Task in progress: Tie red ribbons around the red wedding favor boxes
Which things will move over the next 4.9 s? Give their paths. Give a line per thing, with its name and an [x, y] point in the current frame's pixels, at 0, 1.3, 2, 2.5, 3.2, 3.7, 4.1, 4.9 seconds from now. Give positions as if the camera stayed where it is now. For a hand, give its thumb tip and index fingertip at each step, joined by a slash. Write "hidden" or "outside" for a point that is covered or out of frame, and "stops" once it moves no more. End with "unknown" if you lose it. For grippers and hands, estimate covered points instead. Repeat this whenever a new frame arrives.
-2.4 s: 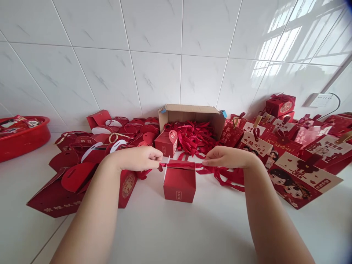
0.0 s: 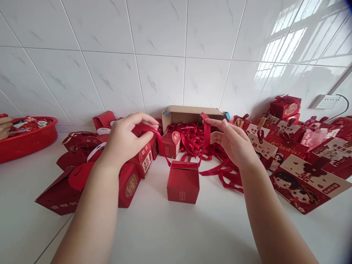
red satin ribbon: [184, 165] [189, 129] [182, 166] [183, 165] [184, 168] [185, 169] [185, 169] [190, 138]
left hand: [152, 132]/[156, 126] [186, 148]/[179, 150] [156, 120]/[153, 124] [159, 123]/[160, 126] [166, 121]/[165, 127] [166, 119]/[164, 127] [165, 119]/[164, 128] [191, 139]/[190, 145]
right hand: [221, 121]/[206, 121] [189, 137]/[197, 148] [211, 131]/[215, 122] [221, 126]/[226, 115] [224, 122]/[222, 123] [219, 123]/[218, 125] [218, 124]/[217, 126] [193, 142]/[189, 140]

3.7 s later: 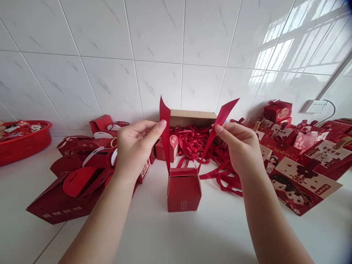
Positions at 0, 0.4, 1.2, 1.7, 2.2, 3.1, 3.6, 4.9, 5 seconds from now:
small red favor box: [184, 191] [184, 191] [184, 191] [184, 191] [184, 191] [186, 192] [188, 195] stops
red satin ribbon: [183, 172] [184, 173] [188, 142] [189, 145] [179, 152] [184, 176] [185, 177] [185, 181] [186, 181]
left hand: [165, 124]/[163, 132] [164, 123]/[163, 132] [189, 143]/[188, 149] [185, 150]/[189, 138] [178, 131]/[185, 141] [130, 170]/[122, 182] [165, 178]/[166, 175] unknown
right hand: [216, 127]/[214, 129] [215, 128]/[214, 130] [191, 146]/[187, 144] [193, 146]/[186, 150] [195, 149]/[184, 151] [235, 182]/[247, 190] [213, 172]/[209, 163] [199, 178]/[212, 184] [200, 180]/[212, 185]

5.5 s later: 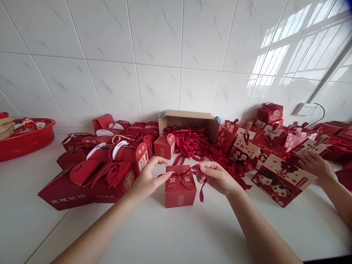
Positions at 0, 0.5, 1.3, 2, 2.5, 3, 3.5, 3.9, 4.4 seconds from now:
small red favor box: [180, 187] [180, 189] [180, 189] [184, 192] [184, 192] [181, 195] stops
red satin ribbon: [184, 172] [187, 167] [183, 169] [180, 168] [188, 164] [187, 168] [186, 170] [186, 172] [183, 176]
left hand: [171, 171]/[167, 165] [182, 163]/[182, 166] [169, 174]/[165, 180] [178, 163]/[183, 166] [195, 158]/[198, 159] [183, 162]/[180, 164] [180, 173]/[180, 176] [180, 178]/[179, 179] [178, 177]/[177, 179]
right hand: [200, 168]/[202, 178] [190, 169]/[188, 165] [183, 169]/[182, 176] [185, 174]/[179, 177] [183, 174]/[186, 183] [183, 170]/[184, 185] [186, 170]/[190, 173] [185, 171]/[191, 169] [183, 181]/[179, 177]

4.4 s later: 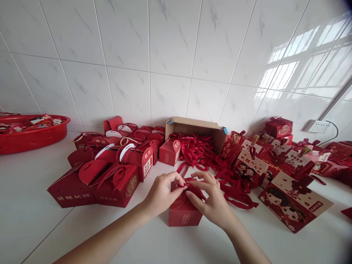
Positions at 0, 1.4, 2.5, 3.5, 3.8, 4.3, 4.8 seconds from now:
small red favor box: [185, 207] [185, 202] [185, 202] [185, 200] stops
red satin ribbon: [188, 185] [187, 179] [191, 191] [189, 193] [190, 196] [195, 198] [196, 198]
left hand: [183, 186]/[182, 188] [183, 183]/[183, 180] [185, 182]/[185, 182] [182, 181]/[188, 185] [182, 183]/[191, 180] [188, 181]/[184, 184] [192, 184]/[186, 188]
right hand: [188, 191]/[184, 186] [186, 183]/[183, 185] unknown

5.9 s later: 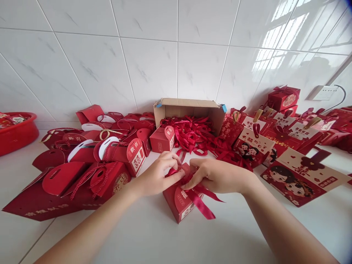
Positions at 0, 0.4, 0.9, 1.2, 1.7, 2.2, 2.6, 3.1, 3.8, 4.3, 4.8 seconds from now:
red satin ribbon: [191, 189] [189, 181] [188, 179] [186, 177] [186, 177] [185, 178] [184, 181] [186, 180] [182, 184] stops
left hand: [184, 172]/[173, 177] [190, 172]/[183, 180] [191, 175]/[170, 177] [189, 177]/[171, 177] [190, 171]/[181, 177] [190, 176]/[177, 180] [190, 180]/[169, 179] [186, 170]/[179, 179] [181, 167]/[172, 178] [182, 169]/[182, 174] [177, 167]/[174, 176]
right hand: [200, 181]/[181, 192] [196, 169]/[190, 174] [197, 165]/[203, 162] [200, 162]/[207, 158] [191, 166]/[206, 173] [190, 171]/[207, 175] [194, 175]/[209, 175] [194, 167]/[209, 173] [183, 182]/[185, 184] [186, 182]/[188, 186] [186, 179]/[186, 183]

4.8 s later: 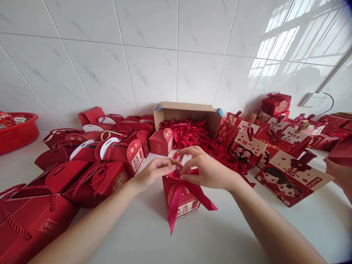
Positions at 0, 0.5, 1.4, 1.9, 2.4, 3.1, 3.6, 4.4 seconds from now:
small red favor box: [181, 195] [180, 194] [345, 135] [326, 152] hidden hidden hidden hidden
red satin ribbon: [179, 182] [178, 182] outside [340, 138] hidden hidden hidden hidden
small red favor box: [161, 142] [161, 142] [161, 142] [161, 142] [161, 142] [167, 144] [176, 185] [176, 185]
left hand: [175, 166]/[172, 175] [165, 159]/[172, 163] [168, 161]/[173, 164] [170, 163]/[173, 163] [174, 168]/[172, 167] [165, 163]/[159, 170] [156, 155]/[158, 161] [166, 156]/[168, 170]
right hand: [183, 178]/[183, 181] [184, 182]/[180, 185] outside outside unknown

